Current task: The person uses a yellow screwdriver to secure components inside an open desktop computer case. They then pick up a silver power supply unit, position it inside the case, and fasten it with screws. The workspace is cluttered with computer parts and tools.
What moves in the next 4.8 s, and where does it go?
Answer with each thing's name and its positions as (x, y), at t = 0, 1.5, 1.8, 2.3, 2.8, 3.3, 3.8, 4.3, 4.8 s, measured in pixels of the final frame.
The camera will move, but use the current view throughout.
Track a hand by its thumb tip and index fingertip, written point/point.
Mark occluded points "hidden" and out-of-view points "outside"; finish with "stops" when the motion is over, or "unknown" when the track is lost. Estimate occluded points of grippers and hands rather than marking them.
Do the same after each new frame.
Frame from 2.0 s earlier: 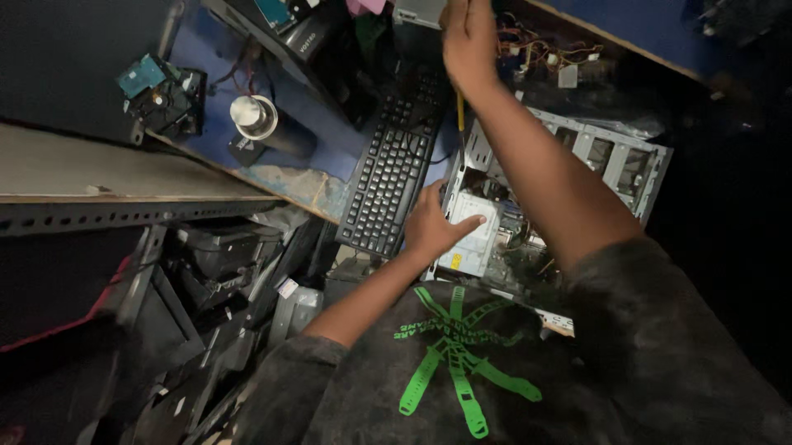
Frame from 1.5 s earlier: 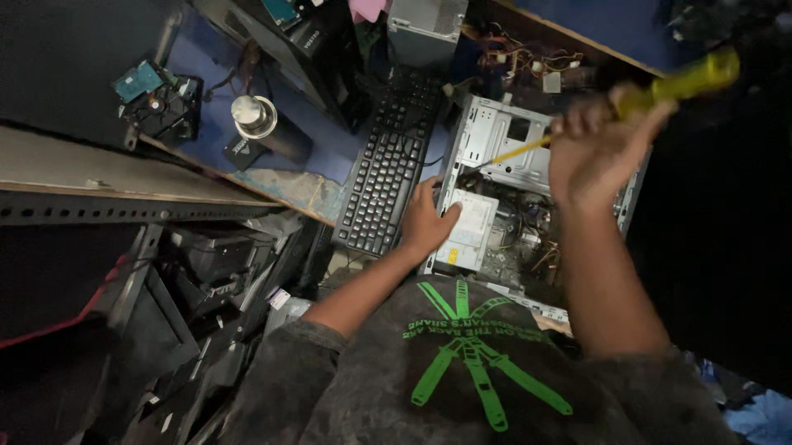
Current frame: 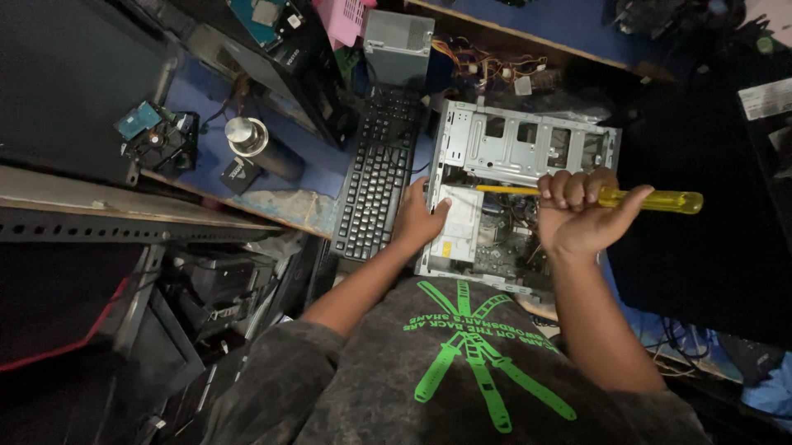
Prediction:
yellow screwdriver: (575, 194) (565, 193) (563, 188) (547, 195) (523, 210) (569, 203) (592, 224) (549, 145) (530, 137)
left hand: (448, 201)/(425, 176) (462, 188)/(428, 180) (461, 190)/(425, 182) (458, 188)/(422, 179) (460, 193)/(427, 185) (454, 217)/(422, 186) (473, 227)/(426, 179) (469, 225)/(426, 178) (444, 237)/(428, 204)
right hand: (656, 192)/(591, 210) (629, 185)/(577, 201) (629, 174)/(580, 193) (602, 183)/(575, 193) (552, 200)/(538, 223) (616, 180)/(588, 207) (588, 202)/(573, 216) (491, 139)/(496, 130) (467, 170)/(466, 160)

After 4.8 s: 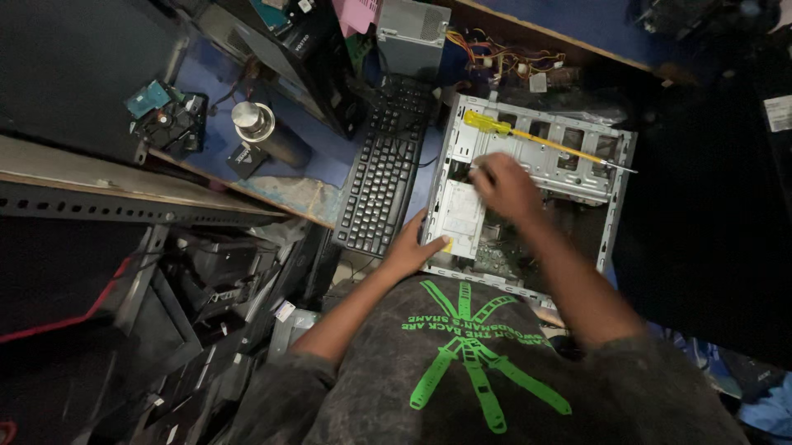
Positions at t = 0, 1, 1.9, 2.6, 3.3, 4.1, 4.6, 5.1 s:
left hand: (447, 241)/(432, 206) (454, 221)/(432, 188) (466, 216)/(436, 174) (469, 202)/(435, 173) (460, 192)/(433, 168) (412, 215)/(416, 212) (410, 214)/(419, 209) (405, 209)/(414, 207)
right hand: (475, 176)/(475, 165) (454, 190)/(450, 182) (451, 192)/(450, 185) (460, 165)/(452, 177) (459, 253)/(477, 179) (463, 238)/(474, 184) (497, 195)/(472, 223) (482, 192)/(483, 180)

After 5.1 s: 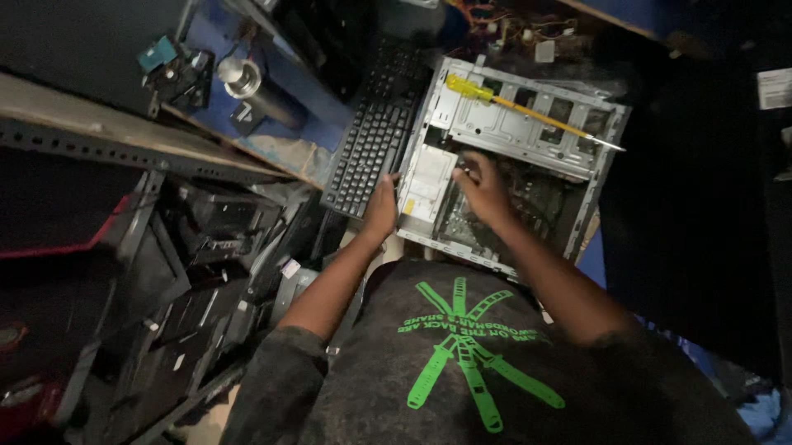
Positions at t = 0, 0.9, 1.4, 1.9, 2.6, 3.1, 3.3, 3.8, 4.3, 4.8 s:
silver power supply unit: (429, 184) (428, 181) (426, 183) (425, 186) (431, 187) (424, 194) (425, 194) (426, 197) stops
left hand: (385, 178)/(398, 177) (378, 172)/(398, 172) (382, 172)/(399, 173) (384, 178)/(398, 177) (385, 177)/(402, 177) (385, 181)/(397, 180) (386, 180)/(396, 181) (384, 181)/(395, 183) (381, 188)/(392, 187) (412, 188)/(397, 163)
right hand: (464, 168)/(469, 155) (447, 157)/(438, 155) (443, 159)/(446, 148) (420, 223)/(432, 145) (432, 182)/(454, 147) (441, 188)/(451, 162) (441, 189)/(450, 164) (437, 189)/(448, 163) (436, 197)/(451, 166) (433, 207)/(451, 168)

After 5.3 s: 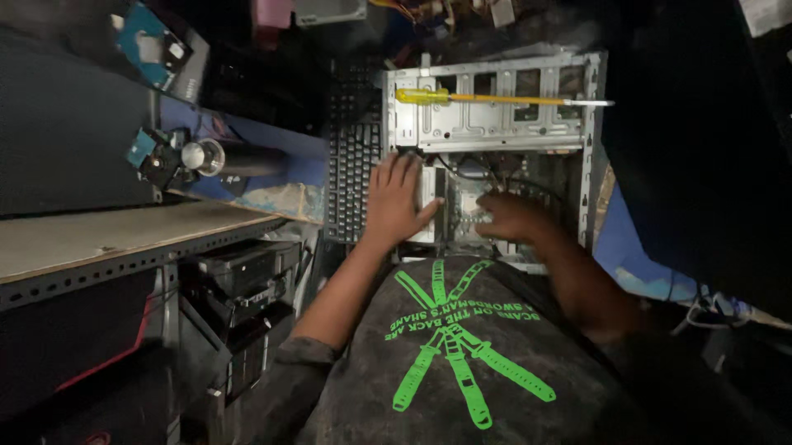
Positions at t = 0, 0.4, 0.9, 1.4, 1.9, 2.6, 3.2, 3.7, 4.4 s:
silver power supply unit: (423, 206) (422, 194) stops
left hand: (439, 200)/(413, 158) (446, 192)/(410, 154) (404, 175)/(383, 152) (397, 174)/(387, 167) (387, 180)/(385, 171) (388, 178)/(388, 167) (390, 178)/(388, 165) (390, 202)/(385, 188) (390, 221)/(387, 208)
right hand: (473, 231)/(474, 205) (465, 222)/(468, 194) (422, 228)/(429, 147) (433, 223)/(436, 153) (431, 227)/(418, 150) (432, 231)/(415, 154) (438, 230)/(412, 163) (429, 214)/(415, 142) (463, 208)/(449, 171)

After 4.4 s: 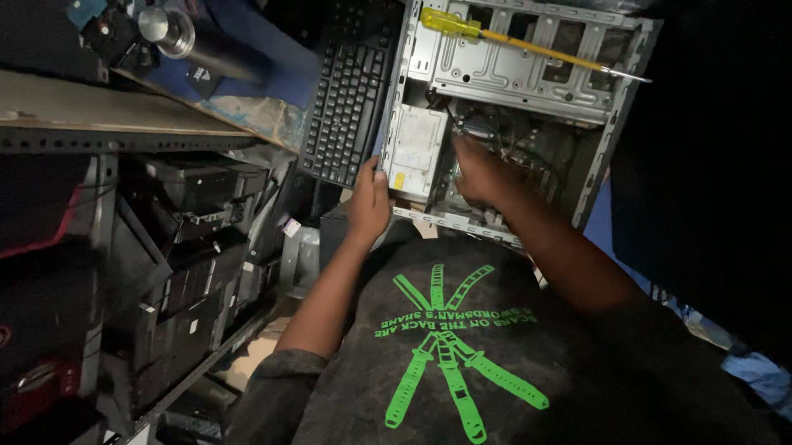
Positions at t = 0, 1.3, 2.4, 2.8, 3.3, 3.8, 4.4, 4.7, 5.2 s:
silver power supply unit: (417, 152) (417, 152) (419, 148) (420, 145) (422, 151) (422, 151) (427, 152) (430, 150) (432, 137)
left hand: (380, 171)/(379, 156) (385, 172)/(381, 157) (383, 169)/(383, 149) (384, 169)/(382, 149) (386, 172)/(385, 151) (389, 174)/(387, 154) (393, 172)/(393, 152) (395, 171)/(396, 150) (398, 160)/(397, 141)
right hand: (457, 178)/(454, 133) (462, 203)/(445, 198) (430, 195)/(455, 107) (439, 169)/(456, 98) (460, 146)/(453, 122) (454, 111)/(447, 125) (447, 107)/(429, 110) (438, 104)/(422, 112) (447, 135)/(461, 110)

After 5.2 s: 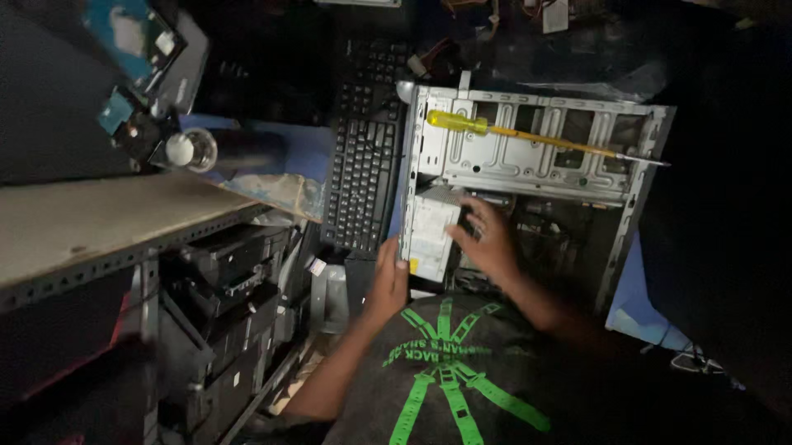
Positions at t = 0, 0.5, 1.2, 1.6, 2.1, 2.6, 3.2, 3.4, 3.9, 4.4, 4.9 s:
left hand: (401, 261)/(399, 237) (399, 257)/(399, 233) (401, 259)/(395, 234) (401, 265)/(398, 239) (402, 264)/(401, 239) (398, 261)/(396, 238) (398, 262)/(398, 238) (397, 261)/(397, 238) (446, 280)/(437, 206) (423, 260)/(437, 224) (443, 247)/(440, 213)
right hand: (448, 229)/(461, 200) (425, 284)/(435, 205) (423, 272)/(422, 197) (458, 253)/(460, 197) (443, 215)/(437, 189) (447, 192)/(441, 184) (438, 177)/(441, 161) (441, 181)/(445, 166) (444, 175)/(447, 163) (445, 176)/(449, 167) (459, 202)/(440, 187)

